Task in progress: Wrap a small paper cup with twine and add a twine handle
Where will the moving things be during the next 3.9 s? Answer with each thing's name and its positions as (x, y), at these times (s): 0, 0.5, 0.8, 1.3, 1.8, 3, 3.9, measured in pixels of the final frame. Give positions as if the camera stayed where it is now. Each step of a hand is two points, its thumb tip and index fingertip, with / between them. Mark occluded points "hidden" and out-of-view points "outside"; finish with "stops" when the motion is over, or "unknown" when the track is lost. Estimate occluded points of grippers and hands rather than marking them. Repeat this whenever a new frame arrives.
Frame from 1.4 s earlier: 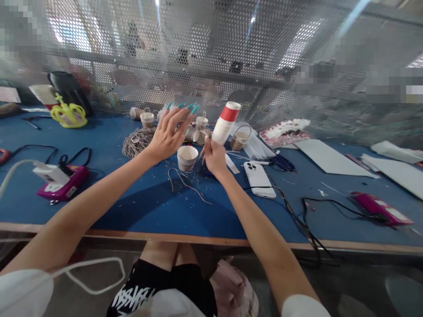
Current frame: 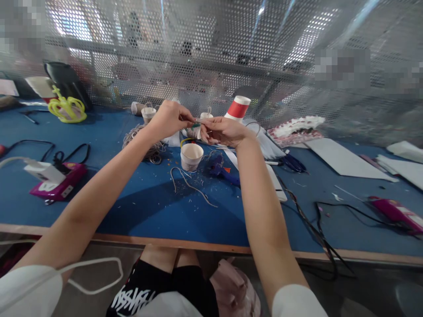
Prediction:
left hand: (192, 123)/(193, 121) (192, 123)/(192, 125) (192, 118)/(188, 125) (190, 117)/(187, 123) (186, 113)/(186, 120) (186, 112)/(186, 120) (189, 116)/(185, 120)

